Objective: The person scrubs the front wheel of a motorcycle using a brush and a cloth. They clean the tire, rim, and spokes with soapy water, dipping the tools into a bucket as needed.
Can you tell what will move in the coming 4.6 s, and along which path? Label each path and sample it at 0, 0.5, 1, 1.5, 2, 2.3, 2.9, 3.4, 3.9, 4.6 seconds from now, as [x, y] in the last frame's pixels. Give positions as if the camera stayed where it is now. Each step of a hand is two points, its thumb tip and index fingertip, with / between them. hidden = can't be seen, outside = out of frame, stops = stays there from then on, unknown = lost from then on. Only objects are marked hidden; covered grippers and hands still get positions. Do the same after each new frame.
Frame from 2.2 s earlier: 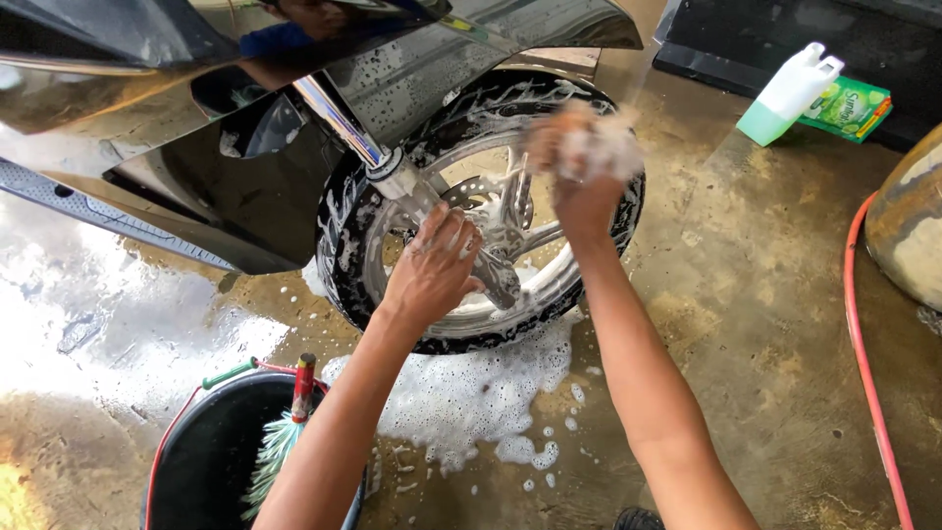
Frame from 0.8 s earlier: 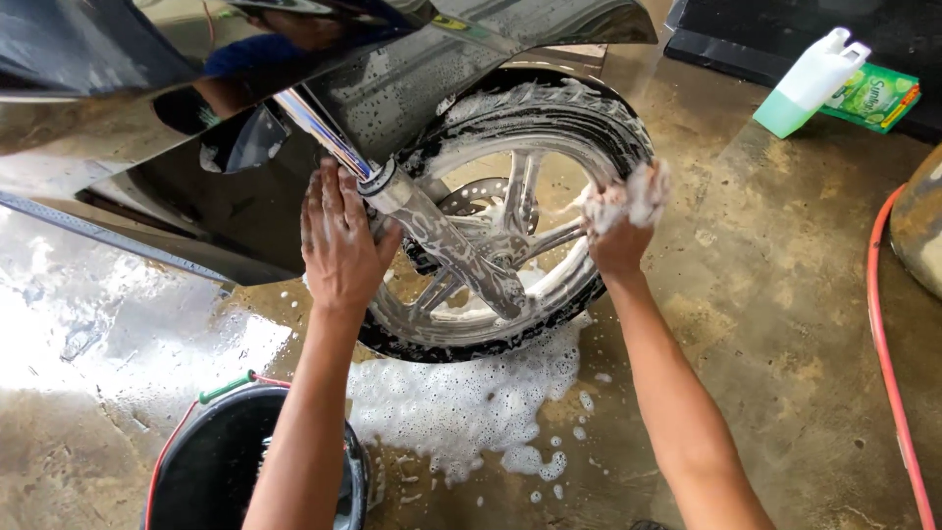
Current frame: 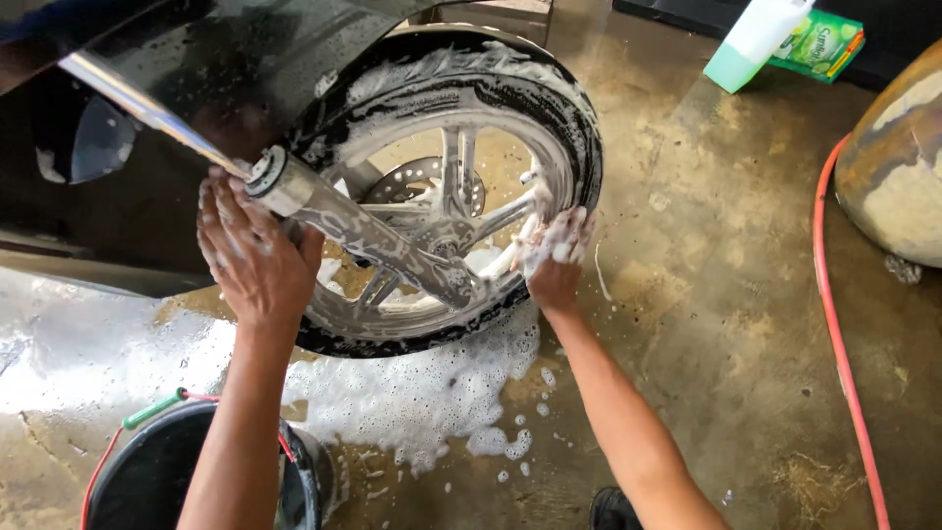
soapy orange cloth: [551, 243] [556, 222] [546, 230] [542, 237] [466, 311] [490, 309] [472, 310] [310, 268] [340, 316] [300, 233]
left hand: [313, 209]/[245, 177] [315, 225]/[274, 197] [340, 279]/[310, 250] [387, 316]/[344, 291] [391, 335]/[358, 308] [366, 331]/[329, 312] [334, 330]/[273, 327] [218, 316]/[217, 268] [272, 352]/[261, 321] [273, 359]/[278, 325]
right hand: [528, 229]/[560, 203] [535, 210]/[547, 186] [522, 237]/[521, 229] [520, 240]/[532, 248] [457, 329]/[443, 313] [467, 316]/[464, 301] [468, 326]/[455, 317] [289, 290]/[285, 269] [312, 322]/[311, 299] [261, 240]/[277, 215]

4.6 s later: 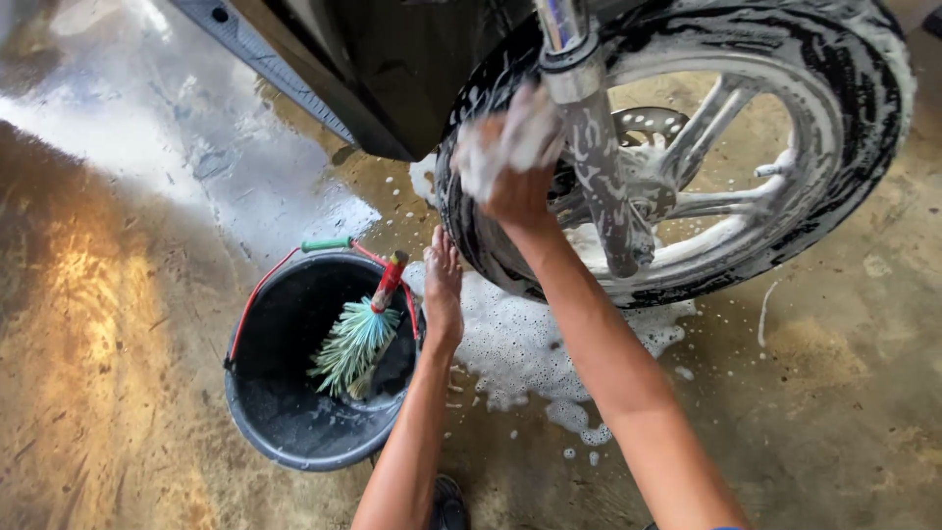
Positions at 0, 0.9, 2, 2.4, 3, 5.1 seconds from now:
soapy orange cloth: [503, 144] [598, 297] [645, 287] [556, 265] [553, 277] [823, 207]
left hand: [428, 248]/[435, 223] [454, 264]/[428, 240] [470, 267]/[463, 255] [471, 268]/[462, 256] [457, 256]/[443, 229] [506, 207]/[455, 177]
right hand: [469, 137]/[492, 120] [577, 298]/[571, 287] [609, 271]/[624, 275] [542, 273]/[553, 238] [546, 278]/[542, 257] [805, 181]/[872, 166]

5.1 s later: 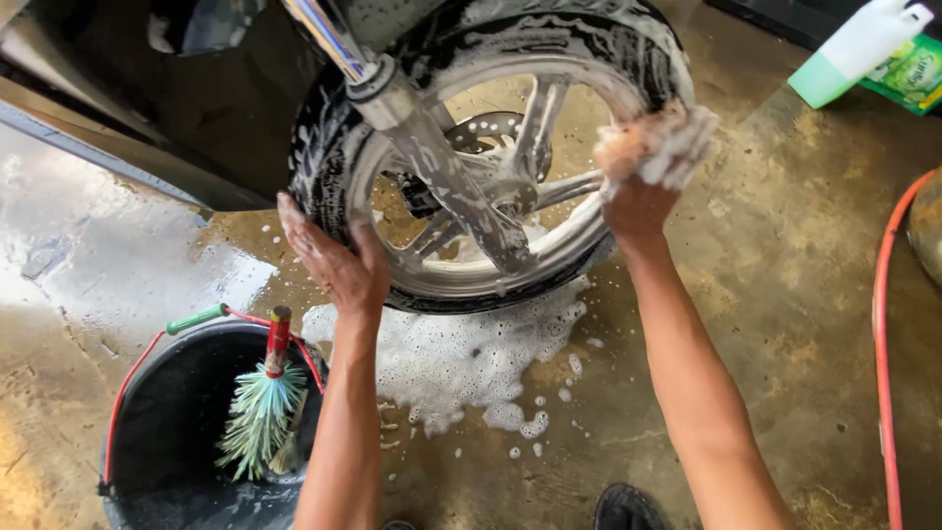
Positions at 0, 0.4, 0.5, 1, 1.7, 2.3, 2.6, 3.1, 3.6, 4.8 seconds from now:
soapy orange cloth: [648, 147] [445, 89] [453, 81] [521, 101] [408, 97] [408, 98] [494, 209] [458, 83] [451, 110] [596, 135]
left hand: [359, 214]/[291, 196] [360, 211]/[278, 202] [356, 211]/[276, 202] [350, 189]/[269, 174] [352, 111]/[353, 77] [349, 91]/[359, 57] [342, 69]/[328, 30] [357, 130]/[339, 72] [362, 87]/[338, 42] [426, 133]/[396, 140]
right hand: [631, 126]/[672, 104] [457, 79]/[396, 53] [457, 54]/[424, 35] [479, 119]/[482, 93] [390, 106]/[405, 54] [383, 122]/[386, 97] [460, 206]/[469, 197] [399, 129]/[428, 106] [431, 157]/[443, 123] [557, 141]/[568, 132]

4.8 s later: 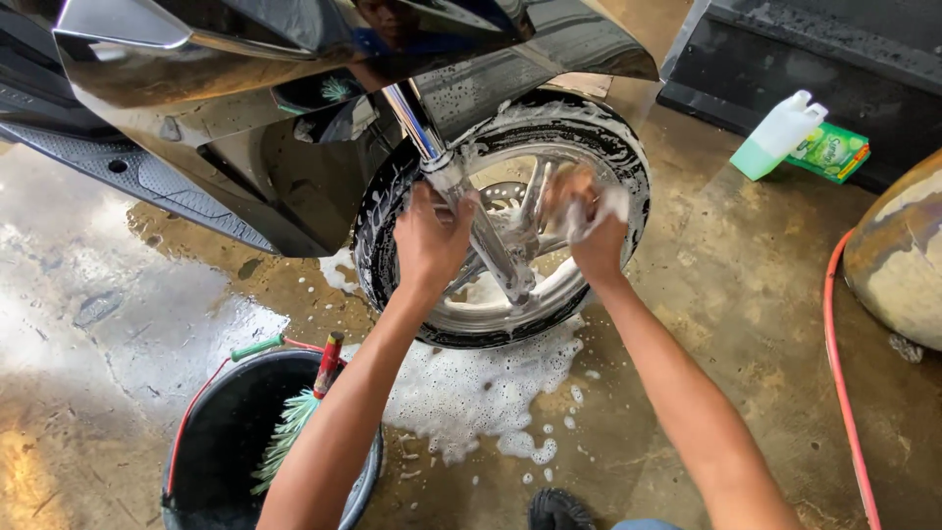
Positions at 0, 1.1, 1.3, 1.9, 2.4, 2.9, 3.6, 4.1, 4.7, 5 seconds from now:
soapy orange cloth: [583, 202] [544, 227] [560, 199] [491, 197] [500, 197] [579, 189] [563, 239] [585, 253] [574, 246] [552, 234]
left hand: [473, 197]/[447, 202] [467, 156]/[397, 132] [466, 158]/[394, 136] [467, 160]/[399, 137] [471, 191]/[430, 147] [445, 205]/[410, 152] [443, 201]/[404, 152] stops
right hand: [555, 206]/[563, 200] [527, 222]/[538, 223] [537, 203]/[546, 207] [491, 229]/[489, 221] [503, 217]/[506, 213] [556, 195]/[567, 190] [544, 243]/[551, 234] [569, 245]/[576, 247] [560, 232]/[570, 233] [532, 234]/[543, 228]

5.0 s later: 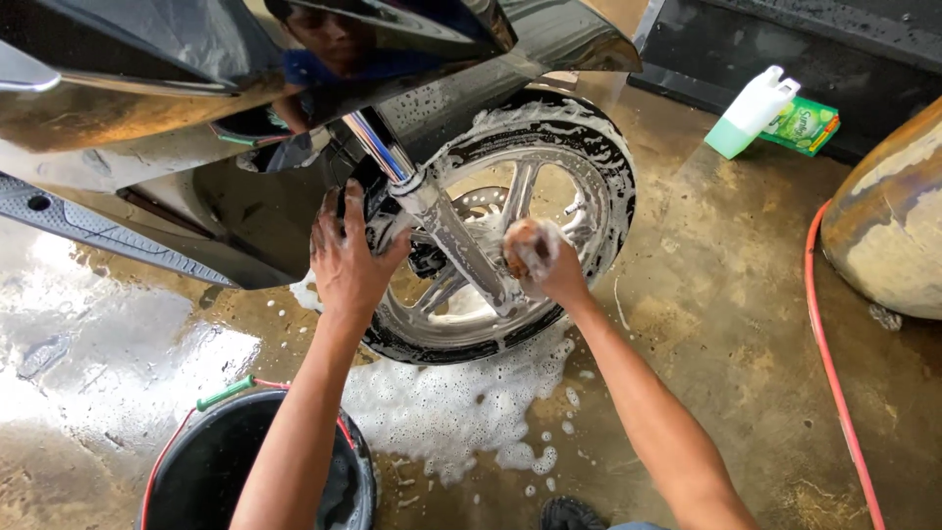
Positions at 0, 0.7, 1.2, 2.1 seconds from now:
soapy orange cloth: [530, 246] [522, 202] [526, 200] [590, 139]
right hand: [508, 248]/[519, 239] [499, 201]/[511, 188] [505, 200]/[523, 187] [564, 141]/[575, 120]

